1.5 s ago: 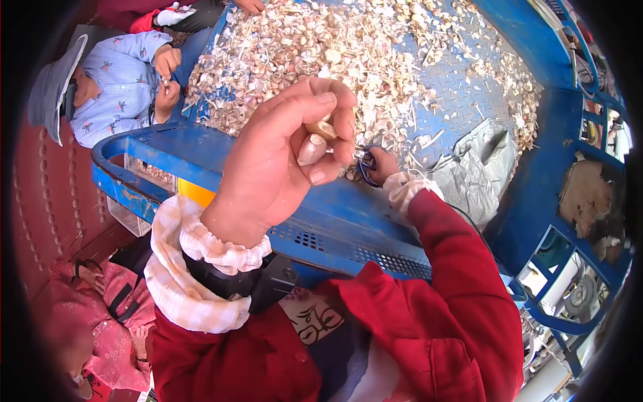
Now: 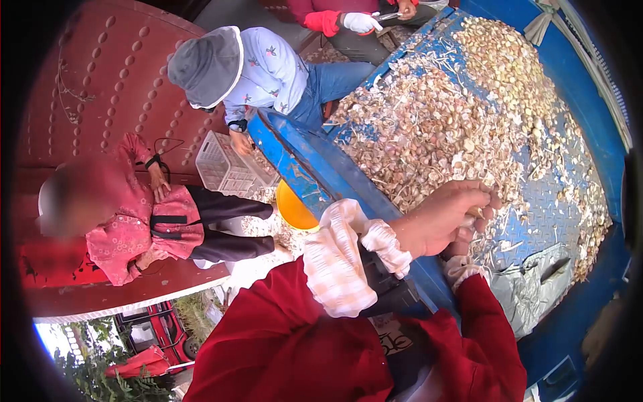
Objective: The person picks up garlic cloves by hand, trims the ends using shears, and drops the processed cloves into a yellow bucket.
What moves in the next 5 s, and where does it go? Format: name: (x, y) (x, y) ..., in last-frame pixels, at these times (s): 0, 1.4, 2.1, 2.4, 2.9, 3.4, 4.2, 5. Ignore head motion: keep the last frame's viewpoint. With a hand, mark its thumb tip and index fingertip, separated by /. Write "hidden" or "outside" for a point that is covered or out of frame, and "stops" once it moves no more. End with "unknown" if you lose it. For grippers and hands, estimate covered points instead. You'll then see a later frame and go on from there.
blue-handled shears: hidden (538, 265) (514, 274) (541, 258) (509, 272) (532, 281) (477, 213) (480, 220)
handful of pale garlic cloves: (475, 212) (506, 233) (498, 242) (486, 228) (273, 246) hidden hidden hidden
left hand: (486, 199)/(494, 206) (511, 241)/(513, 246) (509, 245)/(504, 248) (499, 213)/(504, 229) (267, 234)/(272, 229) (276, 217)/(278, 211) (408, 229)/(422, 226) (417, 235)/(429, 234)
right hand: (449, 230)/(450, 215) (520, 290)/(541, 278) (507, 282)/(518, 290) (525, 266)/(522, 286) (496, 272)/(496, 293) (518, 279)/(517, 293) (472, 218)/(477, 220) (468, 222)/(472, 223)

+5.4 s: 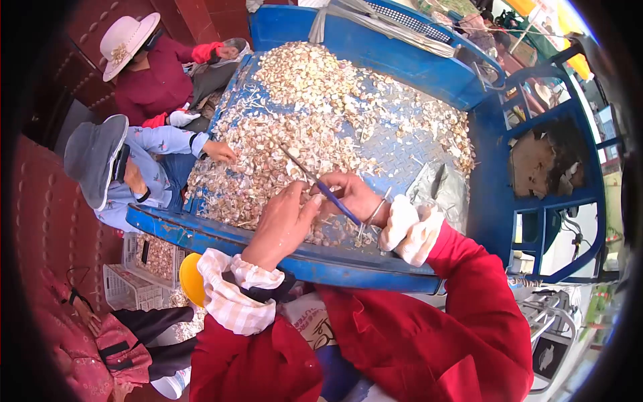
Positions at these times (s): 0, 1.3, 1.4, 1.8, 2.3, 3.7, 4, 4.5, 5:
blue-handled shears: (320, 185) (405, 136) (421, 127) (381, 140) (340, 175) (326, 195) (337, 192) (310, 166) (373, 197)
handful of tan and white garlic cloves: hidden (287, 181) (289, 180) (278, 183) (239, 186) (249, 192) (250, 192) (262, 188) (274, 184)
left hand: (314, 201)/(305, 190) (275, 170)/(291, 166) (278, 174)/(291, 168) (275, 176)/(282, 173) (235, 176)/(239, 172) (245, 180)/(247, 167) (246, 178)/(251, 165) (301, 190)/(299, 183) (273, 176)/(279, 169)
right hand: (320, 206)/(315, 197) (393, 141)/(407, 137) (406, 128)/(417, 136) (371, 138)/(383, 152) (337, 184)/(345, 181) (322, 204)/(332, 199) (330, 203)/(335, 199) (303, 194)/(306, 178) (375, 203)/(374, 193)

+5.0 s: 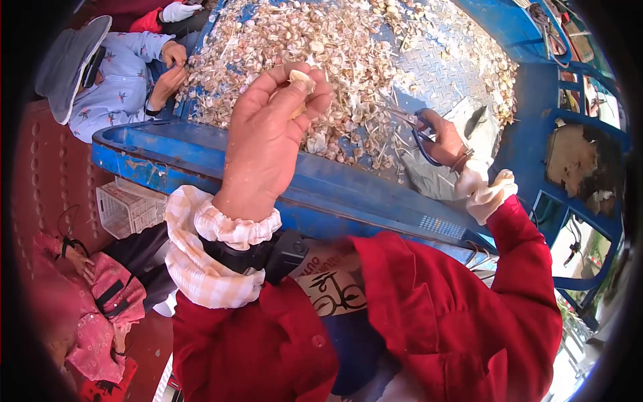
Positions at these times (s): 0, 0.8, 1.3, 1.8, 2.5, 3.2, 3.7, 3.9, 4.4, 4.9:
blue-handled shears: (418, 126) (353, 110) (477, 109) (383, 100) (365, 103) (366, 107) (379, 100) (391, 83) (426, 59) (419, 96)
handful of tan and white garlic cloves: (299, 92) (278, 112) (277, 114) (274, 113) (280, 97) (275, 104) (277, 107) (281, 105) (281, 104) (285, 96)
left hand: (300, 79)/(310, 69) (275, 74)/(290, 66) (279, 71)/(293, 67) (272, 70)/(291, 64) (278, 58)/(288, 58) (275, 63)/(290, 59) (282, 69)/(295, 61) (288, 71)/(303, 60) (285, 71)/(301, 61) (290, 62)/(304, 57)
right hand: (419, 134)/(420, 121) (341, 123)/(345, 121) (461, 98)/(461, 98) (375, 103)/(381, 100) (361, 115)/(374, 110) (365, 120)/(375, 112) (370, 111)/(377, 108) (378, 104)/(385, 98) (411, 53)/(415, 55) (415, 104)/(422, 99)

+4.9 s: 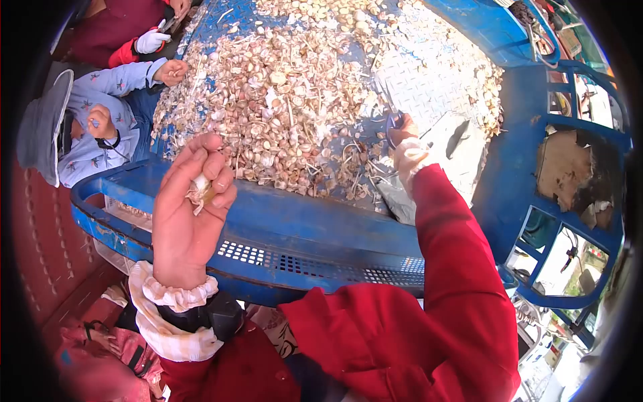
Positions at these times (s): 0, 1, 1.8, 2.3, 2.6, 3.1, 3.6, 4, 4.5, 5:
blue-handled shears: (393, 119) (232, 147) (325, 190) (330, 193) (364, 157) (359, 121) (357, 120) (294, 110) (333, 172) (306, 184)
handful of tan and white garlic cloves: (201, 191) (233, 194) (227, 190) (235, 196) (229, 187) (212, 186) (213, 188) (242, 171) (221, 169) (222, 165)
left hand: (200, 152)/(217, 138) (219, 158)/(241, 154) (228, 173)/(237, 147) (240, 178)/(244, 157) (230, 167)/(240, 155) (199, 153)/(215, 146) (208, 154)/(223, 142) (239, 169)/(247, 137) (212, 167)/(223, 138) (215, 166)/(222, 140)
right hand: (389, 129)/(397, 121) (247, 190)/(239, 160) (323, 225)/(348, 187) (335, 203)/(357, 198) (343, 169)/(357, 178) (354, 129)/(363, 124) (345, 129)/(352, 127) (256, 161)/(271, 129) (313, 211)/(354, 174) (296, 214)/(320, 204)

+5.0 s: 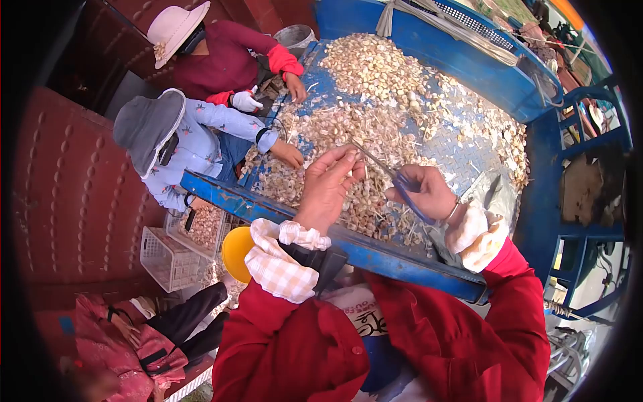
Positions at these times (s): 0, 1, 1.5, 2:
blue-handled shears: (395, 177) (394, 163) (382, 151) (380, 157)
handful of tan and white garlic cloves: (353, 161) (353, 151) (356, 172) (361, 187)
left hand: (351, 158)/(353, 149) (348, 154)/(351, 146) (355, 155)/(363, 157) (368, 164)/(379, 171)
right hand: (389, 193)/(401, 192) (384, 181)/(404, 168) (364, 165)/(373, 156) (370, 174)/(373, 159)

